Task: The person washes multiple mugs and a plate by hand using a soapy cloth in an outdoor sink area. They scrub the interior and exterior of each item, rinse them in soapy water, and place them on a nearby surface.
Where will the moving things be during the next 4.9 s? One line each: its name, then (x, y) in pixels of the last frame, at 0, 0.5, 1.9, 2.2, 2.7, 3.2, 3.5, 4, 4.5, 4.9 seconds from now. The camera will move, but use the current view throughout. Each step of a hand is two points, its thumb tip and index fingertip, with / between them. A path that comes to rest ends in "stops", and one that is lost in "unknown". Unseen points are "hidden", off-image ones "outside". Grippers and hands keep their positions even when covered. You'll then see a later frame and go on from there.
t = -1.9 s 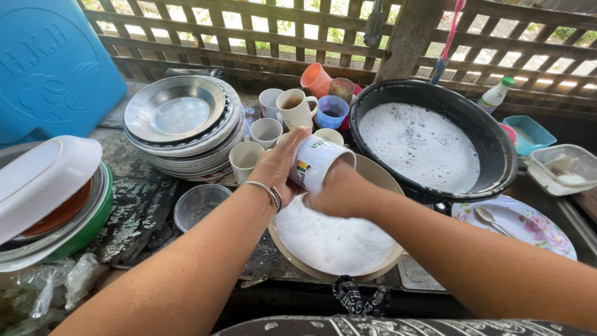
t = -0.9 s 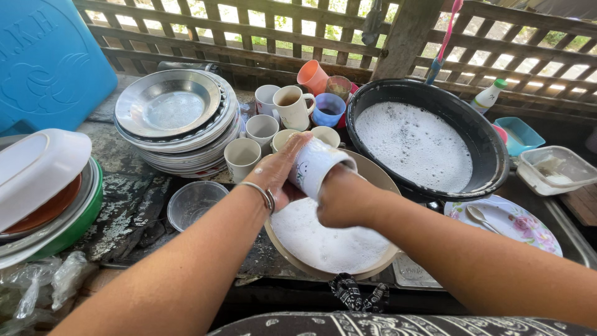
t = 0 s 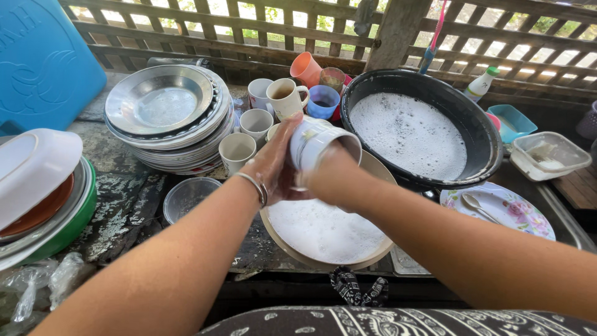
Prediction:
white mug with printed logo: (322, 147) (317, 150) (308, 138) (303, 132) (313, 136) (310, 151) (312, 150) (314, 153) (319, 158) (324, 152)
soapy purple-white dishcloth: hidden (306, 176) (314, 155) (322, 156) (330, 153) (316, 182) (320, 179) (327, 173) hidden hidden
left hand: (298, 116)/(317, 142) (296, 118)/(322, 129) (283, 104)/(297, 109) (289, 104)/(294, 106) (295, 111)/(305, 111) (291, 118)/(302, 122) (291, 120)/(314, 122) (299, 124)/(310, 128) (300, 122)/(313, 133) (303, 115)/(321, 136)
right hand: (300, 184)/(302, 163) (294, 162)/(298, 145) (291, 163)/(314, 137) (311, 116)/(308, 120) (311, 138)/(315, 138) (300, 167)/(306, 155) (314, 141)/(314, 135) (314, 150)/(307, 145) (316, 198)/(305, 184) (309, 184)/(311, 148)

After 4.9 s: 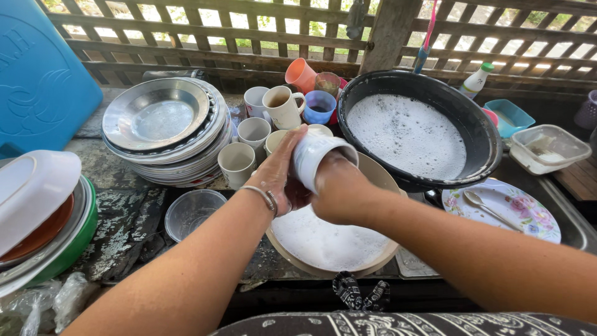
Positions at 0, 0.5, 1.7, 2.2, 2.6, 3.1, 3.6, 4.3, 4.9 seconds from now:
white mug with printed logo: (322, 160) (327, 157) (307, 152) (283, 160) (276, 151) (306, 169) (314, 163) (317, 173) (315, 173)
soapy purple-white dishcloth: hidden hidden (332, 187) (338, 199) (346, 149) (303, 189) (304, 198) hidden hidden
left hand: (299, 125)/(318, 143) (304, 124)/(325, 145) (310, 135)/(283, 119) (280, 133)/(257, 127) (239, 124)/(262, 134) (291, 132)/(299, 150) (297, 131)/(310, 159) (299, 143)/(316, 160) (300, 137)/(316, 156)
right hand: (309, 192)/(309, 156) (311, 181)/(307, 163) (305, 184)/(301, 168) (339, 229)/(334, 222) (362, 129)/(330, 137) (317, 217)/(313, 202) (293, 193)/(292, 178) (311, 208)/(310, 188) (315, 205)/(313, 182)

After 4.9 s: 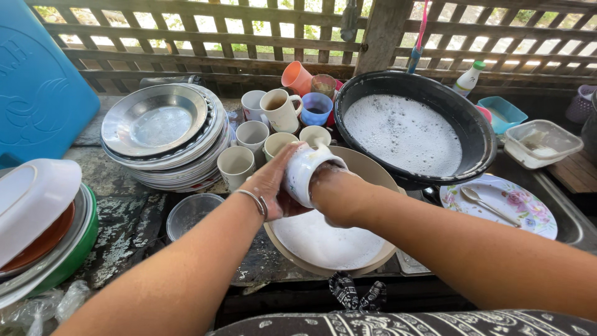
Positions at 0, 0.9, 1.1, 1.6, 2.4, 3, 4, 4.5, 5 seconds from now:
white mug with printed logo: (312, 174) (319, 171) (318, 174) (325, 167) (314, 157) (303, 163) (312, 159) (306, 145) (312, 152)
soapy purple-white dishcloth: hidden (337, 184) (336, 185) (334, 188) (331, 191) (310, 166) (337, 144) (336, 156) (335, 168)
left hand: (296, 138)/(312, 157) (306, 136)/(315, 146) (306, 141)/(319, 166) (307, 136)/(319, 154) (312, 141)/(303, 135) (339, 182)/(313, 152) (295, 128)/(301, 126) (274, 120)/(304, 130) (286, 124)/(307, 140)
right hand: (313, 205)/(310, 183) (310, 153)/(298, 151) (326, 210)/(318, 194) (307, 201)/(304, 173) (313, 171)/(305, 155) (304, 166)/(303, 153) (330, 148)/(327, 134) (303, 180)/(302, 160) (310, 189)/(301, 168)

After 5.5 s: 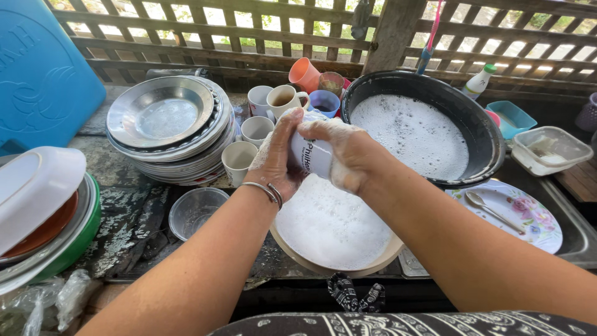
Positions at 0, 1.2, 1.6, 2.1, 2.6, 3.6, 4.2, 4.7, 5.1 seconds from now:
white mug with printed logo: (312, 149) (310, 155) (306, 155) (313, 156) (322, 166) (336, 124) (419, 141) (399, 114) (385, 133)
soapy purple-white dishcloth: (340, 173) (319, 178) (324, 173) (338, 183) (340, 190) (344, 200) stops
left hand: (294, 112)/(303, 113) (290, 120)/(312, 131) (281, 121)/(297, 132) (297, 122)/(313, 125) (307, 132)/(321, 144) (301, 106)/(329, 109) (400, 93)/(394, 103) (364, 97)/(358, 105) (355, 104)/(348, 111)
right hand: (302, 124)/(299, 120) (302, 188)/(296, 160) (306, 156)/(304, 144) (306, 170)/(296, 161) (321, 200)/(310, 182) (410, 103)/(400, 102) (419, 127)/(413, 132) (390, 119)/(397, 105) (382, 161)/(382, 158)

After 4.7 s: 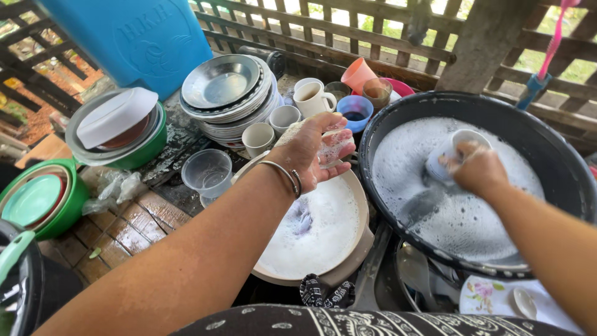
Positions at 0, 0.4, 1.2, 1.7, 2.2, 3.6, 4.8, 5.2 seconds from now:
white mug with printed logo: (455, 157) (442, 175) (457, 136) (435, 209) (442, 206) (440, 163) (434, 150) (424, 168)
left hand: (341, 117)/(347, 124) (319, 120)/(324, 127) (287, 118)/(296, 125) (329, 109)/(337, 116) (333, 106)/(338, 114) (323, 118)/(330, 126) (308, 113)/(316, 121) (308, 113)/(317, 121)
right hand: (438, 158)/(460, 146) (421, 204)/(427, 201) (472, 136)/(462, 133) (426, 174)/(426, 189) (411, 191)/(420, 178) (407, 190)/(423, 178) (451, 137)/(433, 138) (412, 144)/(414, 149)

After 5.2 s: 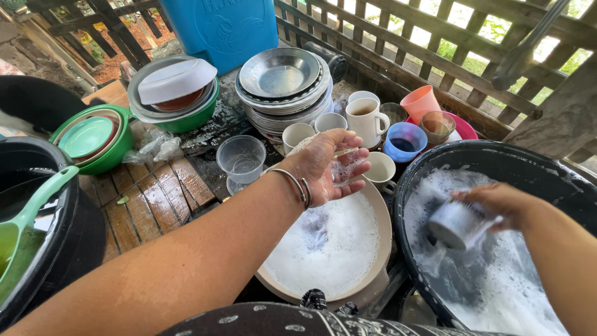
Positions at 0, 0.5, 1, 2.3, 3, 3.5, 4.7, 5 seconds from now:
white mug with printed logo: (461, 222) (460, 217) (483, 199) (456, 204) (380, 121) (356, 46) (336, 75) (303, 69)
left hand: (353, 134)/(360, 144) (348, 136)/(356, 145) (343, 139)/(349, 148) (357, 142)/(364, 151) (279, 113)/(292, 120) (240, 67)/(251, 76) (221, 76)/(228, 84) (229, 101)/(233, 105)
right hand: (455, 194)/(455, 198) (449, 253)/(456, 234) (447, 214)/(463, 216) (487, 211)/(469, 200) (413, 107)/(403, 108) (353, 56)/(366, 56) (332, 89)/(336, 86) (298, 102)/(302, 98)

